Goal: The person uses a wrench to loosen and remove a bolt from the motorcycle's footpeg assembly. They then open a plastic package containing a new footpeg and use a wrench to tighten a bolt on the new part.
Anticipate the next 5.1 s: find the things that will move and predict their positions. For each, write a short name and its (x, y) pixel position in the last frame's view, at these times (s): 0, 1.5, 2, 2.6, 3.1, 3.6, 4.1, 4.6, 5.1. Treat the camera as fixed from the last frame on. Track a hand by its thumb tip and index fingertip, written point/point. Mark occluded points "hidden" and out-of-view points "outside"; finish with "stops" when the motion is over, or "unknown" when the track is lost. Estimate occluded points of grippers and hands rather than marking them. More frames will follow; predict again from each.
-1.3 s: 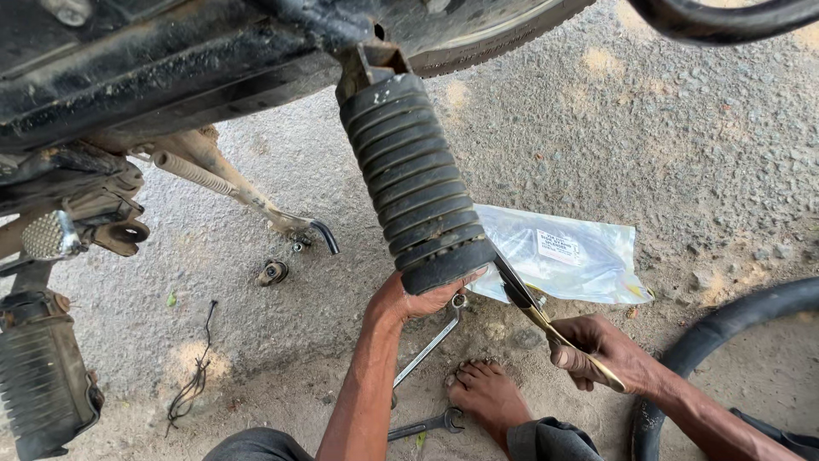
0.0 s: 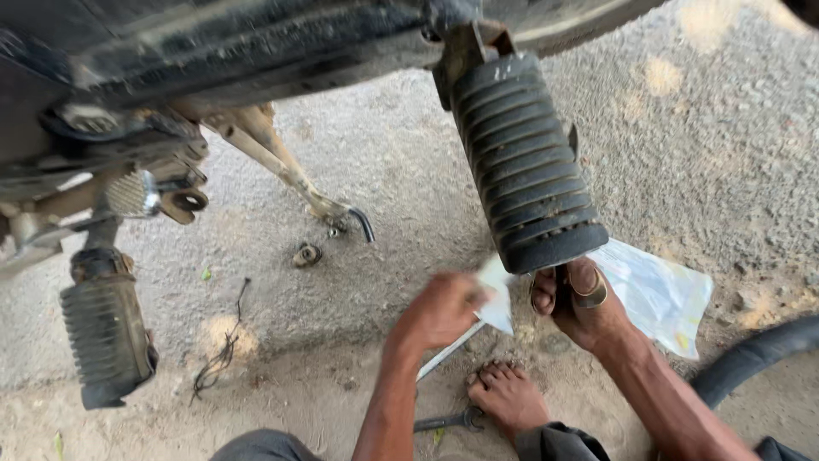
brass-handled scissors: (576, 275) hidden (493, 279) stops
labelled plastic package: (633, 292) (373, 250) (389, 299) (333, 353) (388, 209) (395, 227) stops
strip of plastic packaging: (494, 295) hidden hidden (346, 283) stops
bubble wrap sleeve: hidden hidden (260, 421) outside (201, 440) outside outside outside outside
small bubble wrap scrap: hidden hidden hidden hidden hidden hidden hidden (307, 313) (188, 327)
black metal side stand: hidden hidden (374, 286) (311, 357) (251, 380) (282, 360) (285, 371) (337, 372) (268, 396)
left hand: (484, 299)/(485, 298) (332, 338)/(346, 330) (363, 298)/(316, 280) (210, 389)/(210, 389) (176, 460)/(187, 459) (196, 423)/(223, 403) (232, 403)/(264, 369) (291, 354)/(328, 336) (209, 412)/(228, 366)
right hand: (586, 263)/(547, 272) (365, 281)/(365, 259) (386, 256)/(397, 246) (383, 292)/(391, 282) (428, 204)/(435, 163) (350, 333)/(358, 318) (352, 333)/(362, 330) (357, 266)/(363, 264) (361, 350)/(339, 333)

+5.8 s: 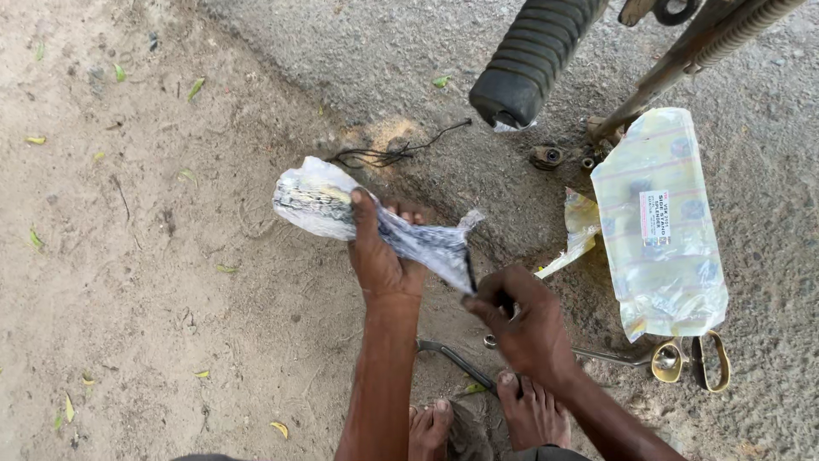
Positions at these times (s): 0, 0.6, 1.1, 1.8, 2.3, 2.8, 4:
bubble wrap sleeve: (381, 224) (406, 226) (454, 214) (271, 260) (279, 202) stops
black metal side stand: (390, 230) (409, 225) (457, 232) (537, 263) (512, 252) (495, 226) (450, 252)
brass-coloured spring: hidden hidden hidden (513, 227) (497, 207) (511, 248) (468, 256)
small silver nut: hidden hidden hidden (480, 203) (466, 171) (520, 207) (460, 193)
left hand: (357, 199)/(379, 205) (359, 204)/(386, 187) (409, 212)/(451, 169) (205, 222)/(159, 235) (454, 200)/(477, 210) (507, 228)/(491, 170) (474, 224)/(457, 190)
right hand: (470, 304)/(482, 304) (525, 261)/(506, 252) (471, 310)/(491, 254) (580, 305)/(570, 287) (543, 305)/(530, 285) (553, 230)/(548, 225) (518, 336)/(524, 321)

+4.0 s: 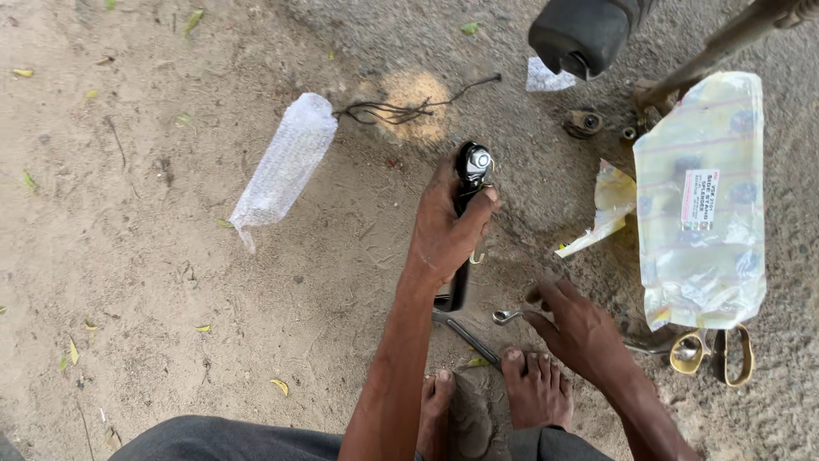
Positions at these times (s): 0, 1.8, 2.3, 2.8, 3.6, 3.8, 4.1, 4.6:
black metal side stand: (463, 224) (322, 214) (442, 224) (460, 203) (484, 258) (487, 262) (493, 261) (502, 263)
brass-coloured spring: (484, 230) hidden hidden hidden (625, 148) stops
silver ring wrench: (525, 314) (525, 314) (525, 314) (555, 280) (568, 240) (558, 248) (546, 273) (540, 296)
small silver nut: (480, 160) hidden (432, 119) (460, 142) (508, 180) hidden hidden hidden
left hand: (493, 196)/(477, 156) (270, 149)/(288, 155) (430, 128)/(432, 120) (425, 152)/(456, 121) (473, 161)/(520, 168) (477, 165)/(519, 174) (482, 169)/(516, 188) (482, 178)/(520, 192)

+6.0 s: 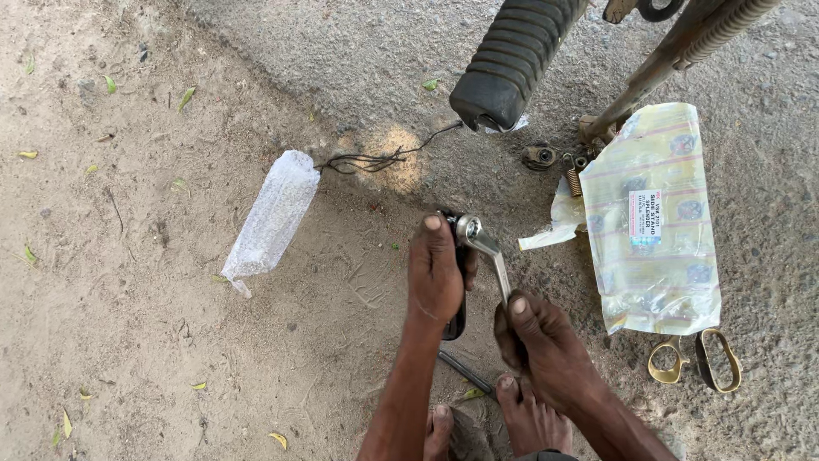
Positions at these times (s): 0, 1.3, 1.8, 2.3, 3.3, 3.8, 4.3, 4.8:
black metal side stand: (457, 282) (467, 304) (505, 282) (492, 248) (405, 185) (435, 182) (425, 182) (411, 175)
silver ring wrench: (509, 307) (498, 300) (523, 284) (535, 253) (527, 228) (519, 237) (471, 245) (438, 238)
left hand: (429, 222)/(471, 240) (409, 212)/(451, 240) (521, 258)/(490, 223) (540, 327)/(529, 241) (369, 194)/(387, 158) (441, 175)/(412, 151) (424, 162)/(383, 164) (390, 132)/(363, 167)
right hand: (519, 302)/(504, 339) (517, 340)/(518, 285) (537, 315)/(540, 264) (550, 268)/(552, 273) (557, 244)/(545, 209) (558, 258)/(542, 215) (528, 257)/(529, 234) (523, 261)/(535, 242)

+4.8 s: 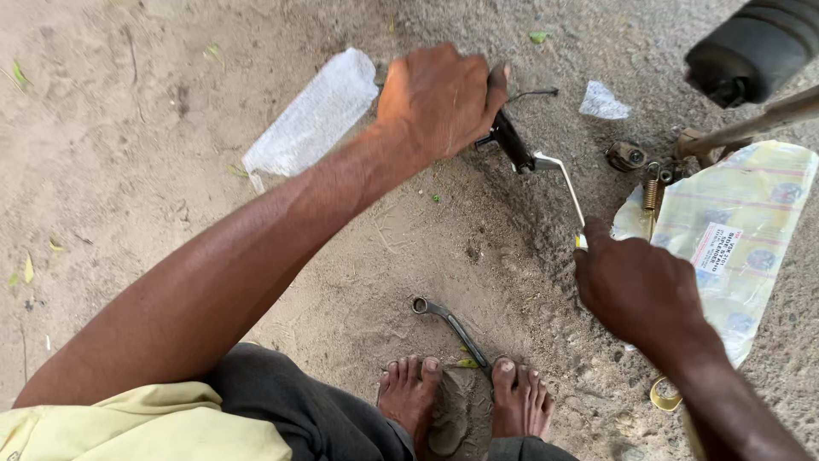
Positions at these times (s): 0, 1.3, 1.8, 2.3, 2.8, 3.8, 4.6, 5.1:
black metal side stand: (502, 131) (504, 172) (521, 188) (476, 258) (462, 259) (470, 121) (538, 257) (553, 259)
silver ring wrench: (576, 209) (612, 231) (582, 240) (648, 301) (498, 275) (533, 307) (518, 358) (518, 358)
small silver nut: hidden (541, 170) hidden hidden hidden (586, 138) (625, 250) (543, 246)
left hand: (501, 75)/(452, 104) (499, 180)/(467, 173) (505, 216)/(482, 202) (405, 212)/(396, 214) (448, 258)/(427, 260) (410, 119)/(392, 139) (506, 254)/(516, 237) (535, 264)/(533, 244)
right hand: (582, 257)/(597, 242) (632, 310)/(640, 260) (596, 302)/(605, 256) (659, 297)/(658, 271) (554, 258)/(519, 224) (569, 338)/(578, 336) (615, 277)/(620, 251) (547, 271)/(557, 239)

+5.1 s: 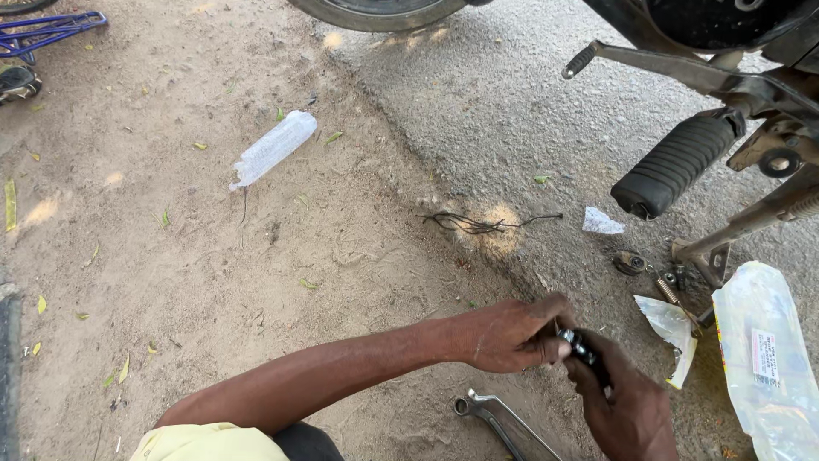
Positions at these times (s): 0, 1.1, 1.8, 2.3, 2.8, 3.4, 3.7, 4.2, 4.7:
black metal side stand: (578, 348) (563, 354) (549, 342) (558, 348) (553, 348) (561, 319) (547, 334) (519, 294) (513, 297)
dark steel wrench: (499, 432) (499, 432) (499, 432) (499, 432) (499, 432) (499, 432) (492, 424) (604, 380) (613, 355)
small silver nut: (567, 337) (550, 345) hidden hidden (534, 349) (491, 353) (470, 355) (435, 358) (435, 358)
left hand: (559, 350)/(557, 334) (558, 320)/(548, 348) (553, 314)/(543, 341) (557, 328)/(539, 342) (551, 308)/(536, 348) (560, 338)/(564, 314) (563, 351)/(563, 320) (540, 288)/(551, 260) (531, 289)/(526, 271)
right hand: (576, 362)/(581, 333) (567, 368)/(575, 337) (593, 354)/(591, 346) (583, 359)/(575, 360) (588, 355)/(578, 355) (587, 345)/(581, 350) (502, 453)/(503, 431) (604, 406)/(599, 393) (635, 410)/(628, 358)

